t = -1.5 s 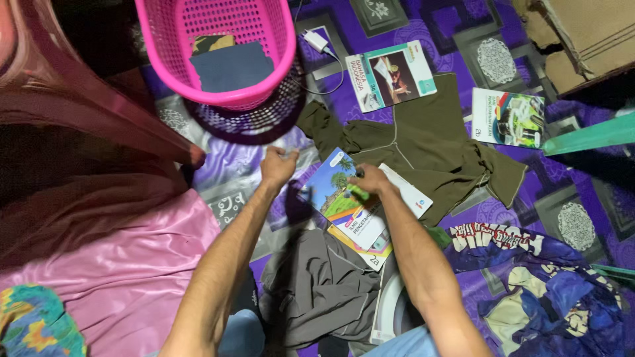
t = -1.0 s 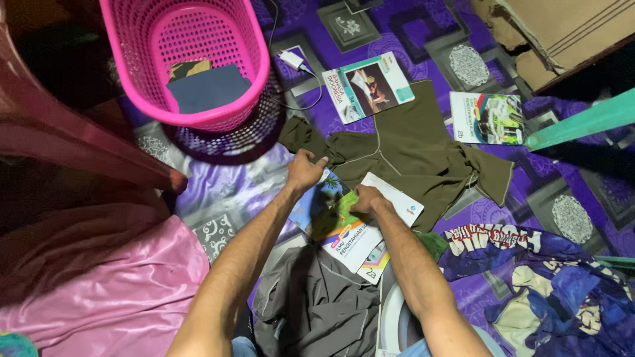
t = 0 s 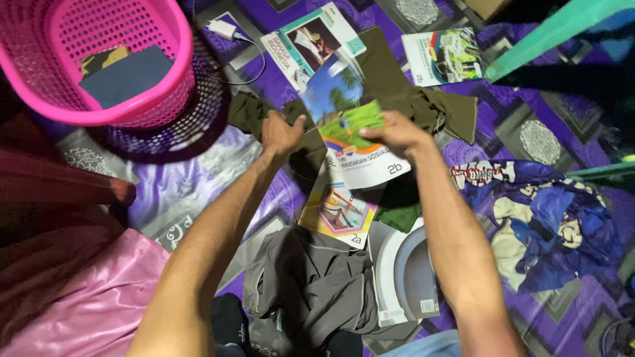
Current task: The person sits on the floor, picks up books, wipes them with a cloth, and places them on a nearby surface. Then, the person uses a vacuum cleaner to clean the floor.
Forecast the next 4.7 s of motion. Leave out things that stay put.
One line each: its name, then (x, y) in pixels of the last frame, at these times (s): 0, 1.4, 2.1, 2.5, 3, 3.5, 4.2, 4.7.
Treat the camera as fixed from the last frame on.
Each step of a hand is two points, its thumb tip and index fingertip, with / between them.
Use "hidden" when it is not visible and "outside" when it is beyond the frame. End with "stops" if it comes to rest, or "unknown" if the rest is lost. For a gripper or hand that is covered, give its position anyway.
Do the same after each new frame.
blue and white social studies textbook: (353, 121) (375, 106) (377, 105) (390, 112) (391, 107) (389, 107) (367, 148) (380, 163)
left hand: (303, 119)/(280, 119) (345, 109)/(348, 97) (352, 112)/(354, 103) (364, 120)/(362, 110) (377, 109)/(344, 87) (396, 95)/(383, 99) (346, 136)/(342, 139) (305, 145)/(306, 149)
right hand: (363, 134)/(356, 124) (438, 90)/(402, 89) (400, 179)/(408, 173) (419, 132)/(402, 134) (418, 113)/(408, 111) (392, 127)/(382, 122) (376, 162)/(366, 153) (446, 175)/(445, 168)

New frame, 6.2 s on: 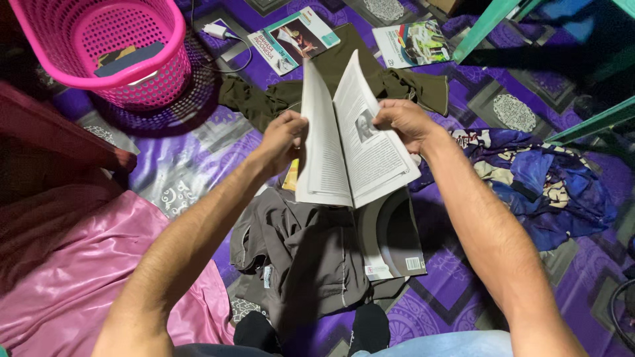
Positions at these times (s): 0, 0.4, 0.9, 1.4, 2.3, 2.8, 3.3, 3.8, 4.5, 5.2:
blue and white social studies textbook: (345, 139) (343, 144) (332, 140) (324, 112) (298, 159) (304, 150) (343, 130) (346, 139) (318, 107) (312, 110)
small green cloth: (385, 163) (385, 163) (385, 163) (385, 163) (379, 182) (385, 166) (316, 112) (331, 84) (320, 128) (326, 74)
left hand: (306, 120)/(305, 122) (330, 125)/(332, 130) (328, 112)/(343, 128) (303, 115)/(303, 126) (278, 157)/(282, 151) (281, 149)/(284, 145) (311, 125)/(320, 118) (318, 125)/(327, 130) (293, 95)/(320, 96) (284, 85)/(315, 90)
right hand: (375, 122)/(372, 117) (355, 131)/(354, 130) (347, 142)/(347, 125) (363, 109)/(360, 90) (383, 176)/(383, 160) (382, 148)/(389, 150) (324, 132)/(339, 128) (333, 115)/(338, 82) (313, 165)/(310, 131) (325, 103)/(330, 74)

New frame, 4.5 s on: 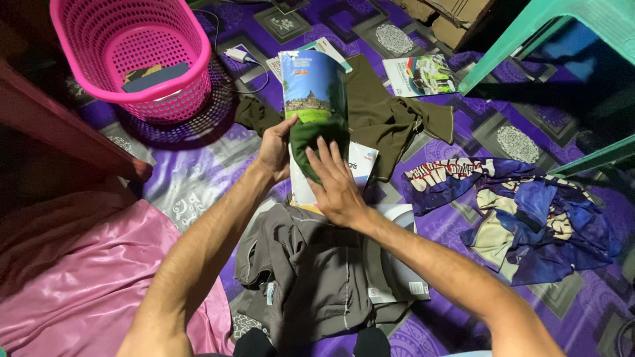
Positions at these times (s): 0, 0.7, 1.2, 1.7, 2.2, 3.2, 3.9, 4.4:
blue and white social studies textbook: (317, 129) (312, 131) (320, 140) (316, 134) (332, 140) (332, 128) (337, 152) (326, 151)
small green cloth: (317, 147) (325, 99) (323, 118) (333, 120) (347, 119) (389, 99) (342, 129) (324, 147)
left hand: (295, 117)/(320, 119) (287, 107)/(316, 113) (302, 114)/(330, 123) (298, 114)/(327, 124) (314, 123)/(342, 124) (305, 127)/(318, 124) (309, 138)/(325, 143) (293, 133)/(312, 135)
right hand: (310, 183)/(309, 150) (324, 126)/(330, 100) (319, 149)/(314, 120) (332, 140)/(328, 132) (334, 131)/(329, 126) (374, 104)/(365, 100) (322, 157)/(317, 127) (311, 178)/(305, 151)

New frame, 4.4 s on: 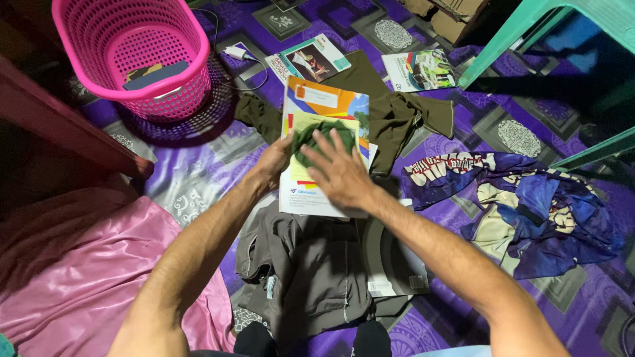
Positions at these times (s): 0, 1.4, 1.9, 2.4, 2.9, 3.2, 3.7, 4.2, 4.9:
blue and white social studies textbook: (324, 148) (337, 144) (318, 147) (276, 137) (278, 139) (297, 140) (319, 137) (314, 129) (304, 129)
small green cloth: (321, 142) (327, 113) (333, 135) (355, 164) (365, 192) (360, 177) stops
left hand: (292, 130)/(311, 132) (299, 126)/(320, 130) (287, 127)/(307, 131) (246, 120)/(266, 125) (246, 124)/(263, 124) (276, 126)/(294, 124) (301, 120)/(318, 126) (294, 135)/(289, 132) (277, 130)/(268, 120)
right hand: (310, 174)/(303, 148) (314, 141)/(318, 107) (339, 154)/(325, 133) (361, 157)/(352, 149) (347, 167)/(351, 156) (308, 144)/(311, 124) (323, 129)/(315, 122) (334, 113)/(327, 112) (319, 124)/(317, 122)

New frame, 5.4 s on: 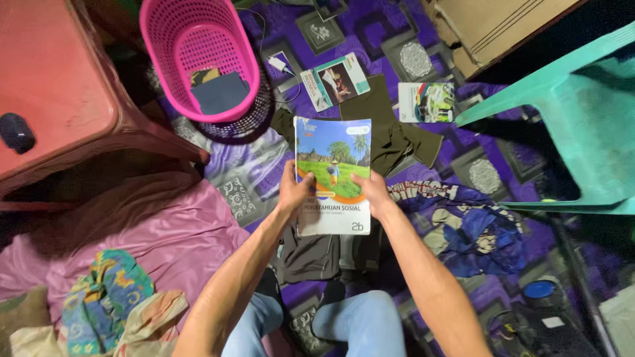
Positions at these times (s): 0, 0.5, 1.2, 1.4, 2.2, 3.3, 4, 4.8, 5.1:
blue and white social studies textbook: (333, 177) (352, 210) (344, 338) (253, 350) outside outside outside outside outside
left hand: (311, 174)/(303, 164) (307, 213)/(304, 201) (293, 330)/(282, 312) (230, 347)/(222, 330) outside outside outside outside (31, 181)/(16, 174)
right hand: (353, 176)/(350, 170) (376, 200)/(368, 194) (381, 285)/(363, 265) (326, 282)/(309, 257) (59, 177)/(62, 174) outside outside/(0, 95) (96, 149)/(107, 148) (180, 182)/(189, 177)

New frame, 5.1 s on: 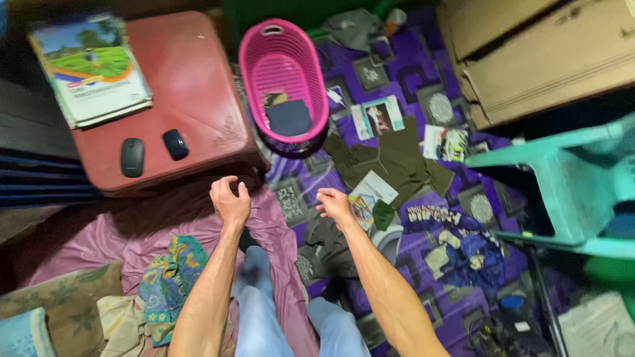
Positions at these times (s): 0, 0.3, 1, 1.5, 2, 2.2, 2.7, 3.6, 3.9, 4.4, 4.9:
gray book with white arcs: (388, 243) (388, 243) (388, 243) (388, 243) (388, 243) (388, 243) (363, 231) (398, 242) (400, 251) (399, 263) (394, 263)
left hand: (242, 184)/(235, 179) (291, 203)/(286, 197) (335, 252)/(329, 247) (349, 305)/(343, 300) (354, 282)/(350, 281) (356, 266)/(353, 265) (348, 254)/(345, 248) (378, 238)/(380, 239) (401, 253)/(402, 253) (402, 261)/(399, 264) (399, 262)/(398, 265)
right hand: (319, 196)/(318, 191) (375, 228)/(373, 223) (428, 296)/(427, 290) (427, 326)/(426, 319) (405, 302)/(405, 296) (390, 282)/(391, 277) (370, 251)/(377, 248) (414, 272)/(411, 265) (414, 268)/(420, 254) (414, 268)/(400, 259) (405, 265)/(397, 262)

